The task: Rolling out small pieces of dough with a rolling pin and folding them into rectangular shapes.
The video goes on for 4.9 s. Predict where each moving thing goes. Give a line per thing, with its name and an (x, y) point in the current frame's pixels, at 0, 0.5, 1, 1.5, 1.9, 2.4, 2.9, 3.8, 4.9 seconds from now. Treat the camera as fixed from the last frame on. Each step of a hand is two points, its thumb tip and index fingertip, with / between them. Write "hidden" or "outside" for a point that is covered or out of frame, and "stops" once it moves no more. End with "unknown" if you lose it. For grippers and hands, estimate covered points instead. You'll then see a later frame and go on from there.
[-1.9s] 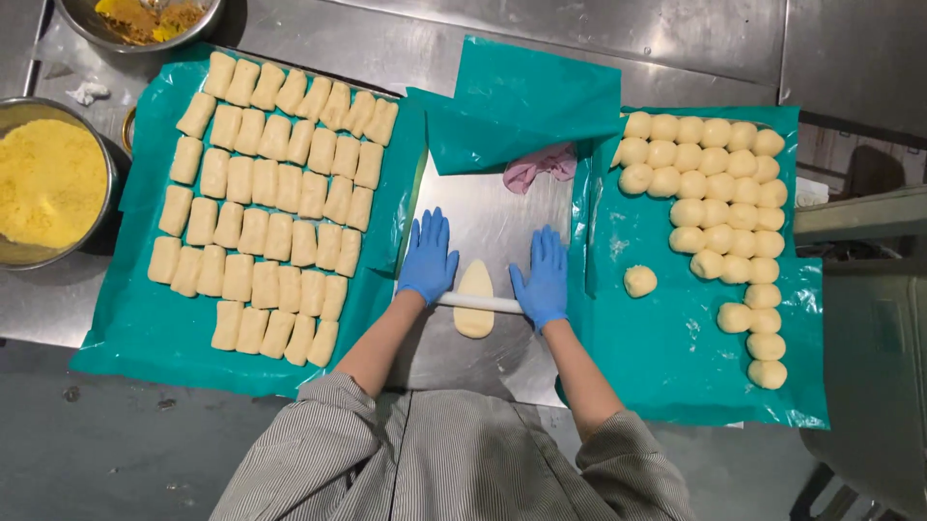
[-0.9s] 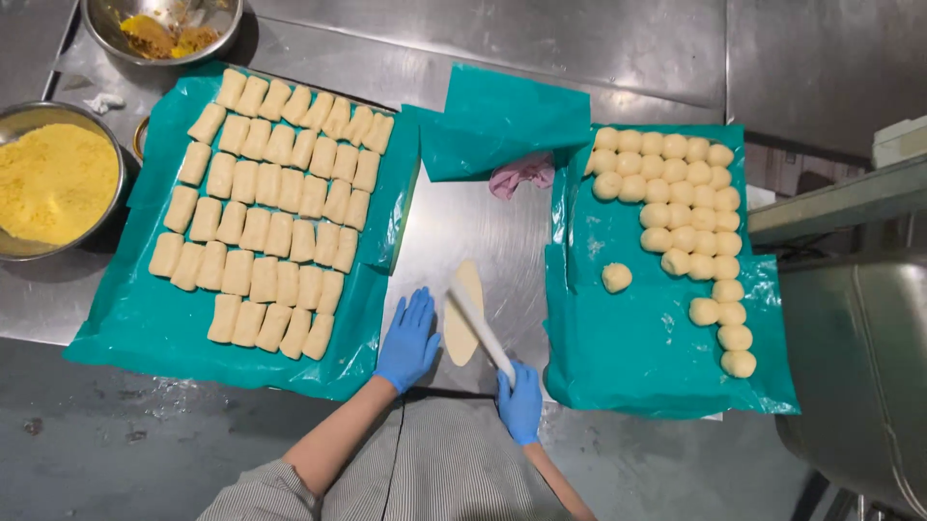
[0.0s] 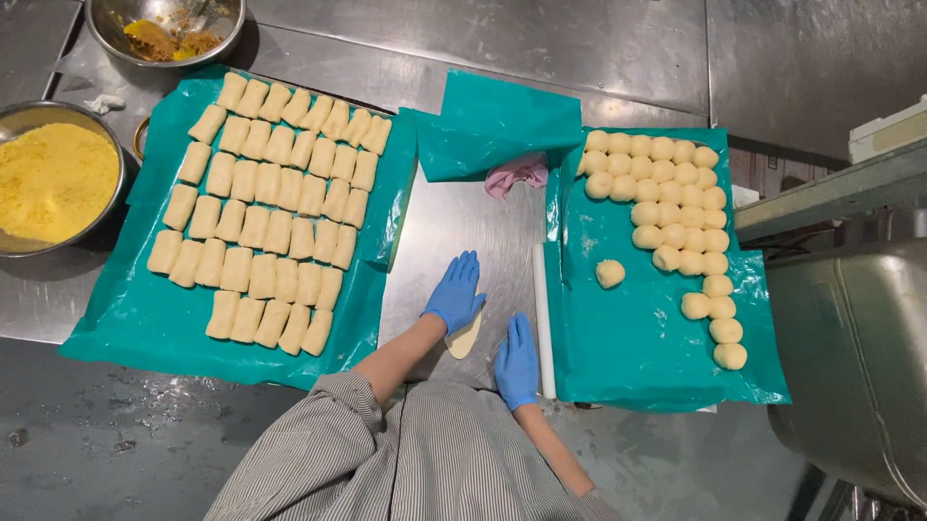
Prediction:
left hand: (483, 295)/(473, 258) (482, 313)/(473, 274) (475, 349)/(464, 308) (479, 336)/(464, 298) (474, 352)/(465, 303) (477, 358)/(481, 321) (474, 392)/(477, 348) (457, 351)/(459, 340) (454, 362)/(456, 325)
right hand: (505, 342)/(514, 318) (500, 338)/(517, 314) (497, 342)/(514, 316) (499, 339)/(516, 314) (499, 338)/(516, 312) (499, 337)/(517, 312) (499, 340)/(517, 313) (472, 362)/(473, 341) (460, 360)/(471, 323)

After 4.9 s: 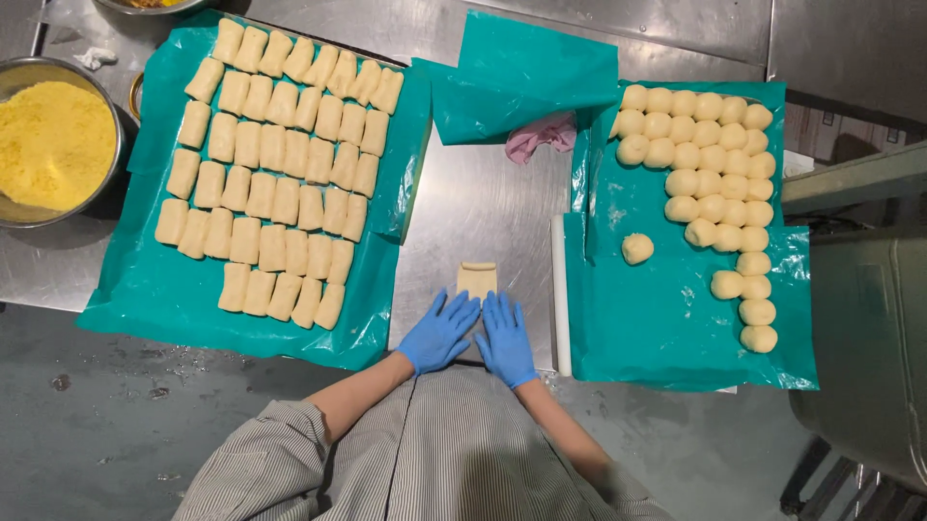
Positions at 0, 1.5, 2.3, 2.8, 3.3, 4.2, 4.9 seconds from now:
piece of pale dough: (477, 285) (474, 295) (440, 263) (256, 248) (229, 274) (209, 285) (217, 290)
piece of pale dough: (633, 151) (633, 151) (633, 151) (633, 151) (633, 151) (633, 151) (628, 176)
left hand: (468, 338)/(470, 301) (466, 301)/(465, 291) (431, 268)/(435, 255) (249, 251)/(246, 240) (224, 272)/(219, 265) (206, 278)/(192, 278) (418, 251)/(411, 226)
right hand: (474, 336)/(486, 299) (474, 300)/(476, 289) (443, 274)/(447, 268) (455, 274)/(449, 265) (468, 288)/(458, 282) (493, 284)/(483, 277) (641, 172)/(633, 182)

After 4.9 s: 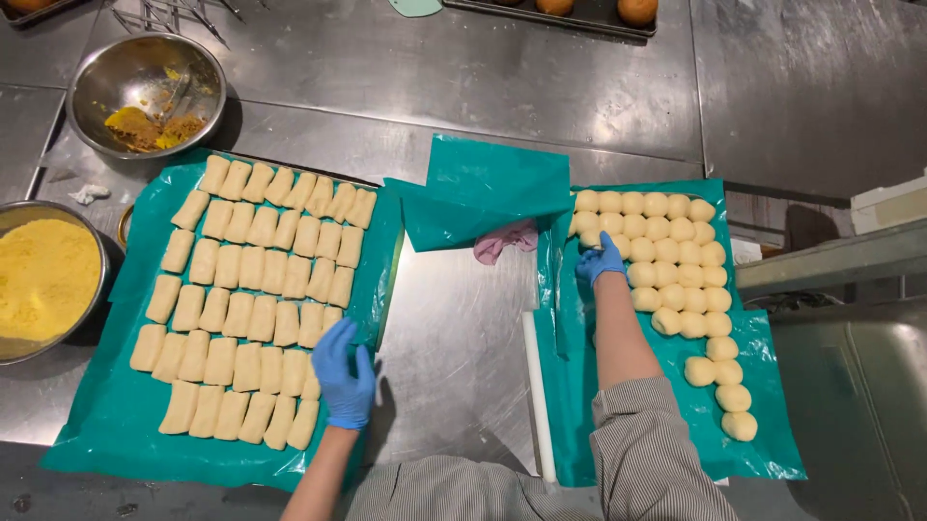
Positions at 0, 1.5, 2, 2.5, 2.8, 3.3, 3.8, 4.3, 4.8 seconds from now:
white rolling pin: (539, 395) (483, 369) (446, 380) (444, 320) (448, 337) (443, 370) (440, 440) (505, 373) (519, 378)
piece of pale dough: (591, 239) (435, 371) (435, 375) (432, 345) (434, 334) (437, 357) (444, 390) stops
left hand: (362, 348)/(352, 325) (452, 372)/(456, 342) (417, 388)/(411, 356) (423, 289)/(406, 255) (421, 318)/(409, 282) (420, 335)/(399, 298) (406, 452)/(401, 413) (461, 346)/(453, 311) (465, 366)/(464, 330)
right hand: (605, 233)/(599, 243) (490, 388)/(501, 367) (466, 391)/(475, 364) (459, 329)/(460, 301) (459, 350)/(460, 335) (473, 346)/(497, 311) (470, 452)/(477, 425) (508, 400)/(525, 390) (489, 400)/(504, 374)

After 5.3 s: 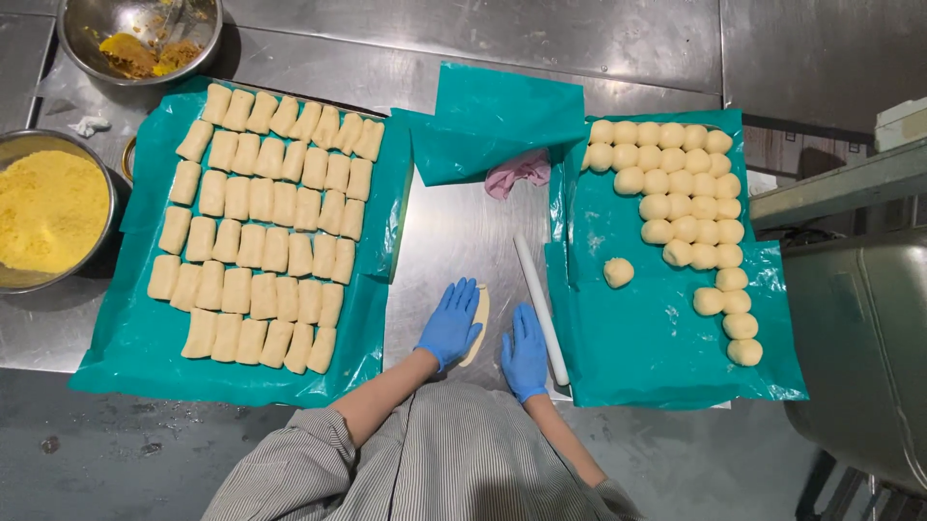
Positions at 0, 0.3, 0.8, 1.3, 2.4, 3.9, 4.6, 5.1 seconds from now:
piece of pale dough: (475, 321) (474, 329) (471, 329) (471, 323) (475, 315) (445, 298) (187, 327) (181, 336)
left hand: (481, 324)/(475, 287) (479, 315)/(479, 280) (463, 375)/(460, 316) (470, 346)/(457, 296) (476, 326)/(466, 286) (437, 298)/(441, 287) (176, 319)/(176, 312) (170, 327)/(168, 323)
right hand: (506, 335)/(519, 309) (486, 309)/(494, 279) (465, 366)/(485, 317) (470, 339)/(497, 301) (477, 318)/(500, 286) (449, 306)/(456, 284) (453, 324)/(450, 304) (457, 333)/(458, 313)

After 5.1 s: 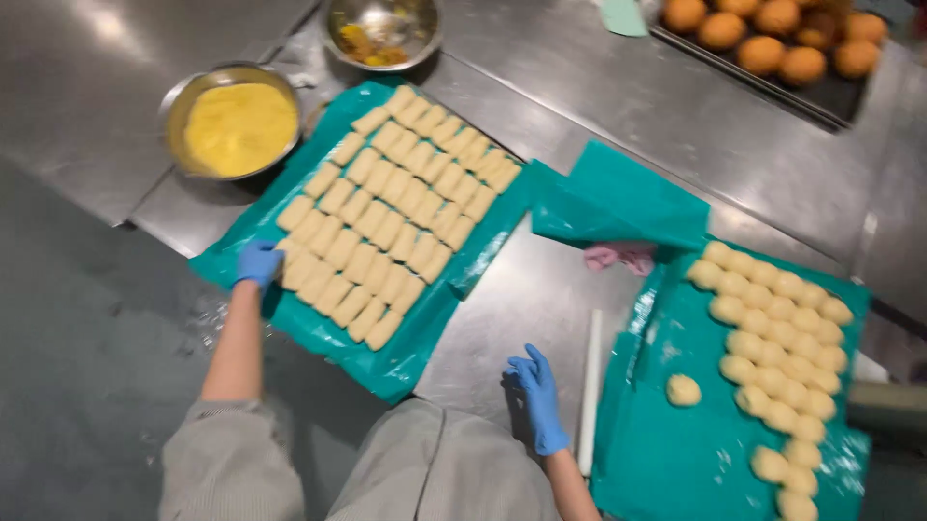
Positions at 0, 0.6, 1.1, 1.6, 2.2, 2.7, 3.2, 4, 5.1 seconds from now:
white rolling pin: (591, 391) (591, 391) (591, 391) (591, 391) (603, 368) (540, 357) (571, 296) (563, 331) (604, 380)
piece of pale dough: (729, 308) (718, 305) (624, 306) (555, 342) (546, 348) (550, 345) (564, 309) (564, 318) (542, 358)
left hand: (282, 249)/(280, 244) (381, 236)/(368, 216) (584, 315)/(586, 292) (547, 341)/(541, 327) (557, 359)/(565, 334) (520, 352)/(527, 323) (560, 260)/(562, 234) (556, 282)/(557, 246) (563, 327)/(570, 298)
right hand: (520, 364)/(526, 347) (734, 316)/(719, 311) (614, 317)/(629, 304) (542, 360)/(559, 343) (585, 398)/(606, 388) (552, 374)/(573, 353) (580, 293)/(596, 268) (590, 316)/(619, 291) (582, 406)/(593, 409)

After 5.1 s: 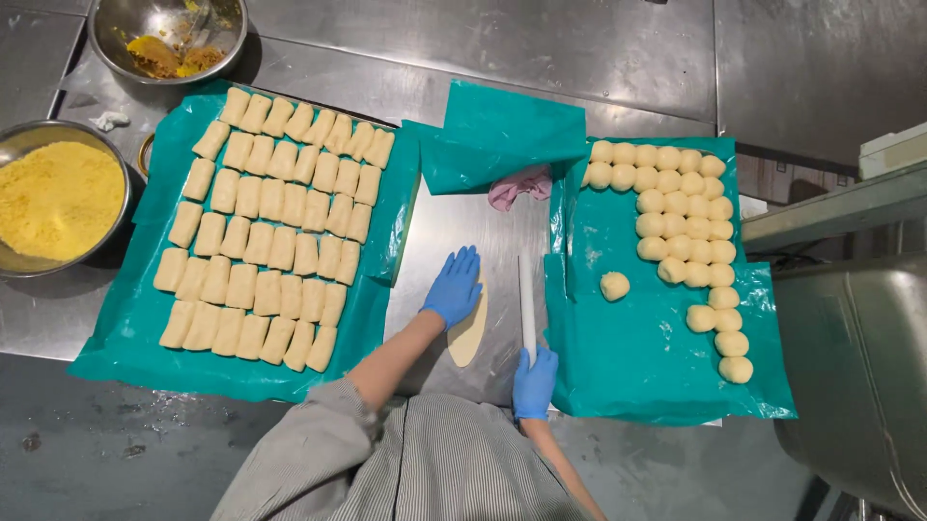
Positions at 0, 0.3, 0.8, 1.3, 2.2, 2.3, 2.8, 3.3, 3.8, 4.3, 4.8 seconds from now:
piece of pale dough: (466, 326) (465, 333) (469, 330) (468, 325) (468, 318) (467, 319) (469, 309) (469, 306) (465, 313) (459, 308) (432, 325)
left hand: (478, 288)/(476, 258) (482, 308)/(475, 272) (489, 302)/(485, 265) (468, 373)/(472, 328) (452, 382)/(462, 346) (453, 394)/(463, 355) (461, 374)/(468, 337) (466, 316)/(459, 278) (462, 323)/(450, 284) (456, 318)/(449, 303) (429, 308)/(441, 306)
right hand: (522, 351)/(533, 349) (527, 358)/(546, 336) (510, 340)/(524, 315) (504, 339)/(517, 313) (465, 384)/(473, 347) (464, 386)/(471, 349) (466, 365)/(478, 327) (477, 320)/(488, 285) (476, 327)/(485, 297) (459, 314)/(461, 301) (449, 326)/(430, 318)

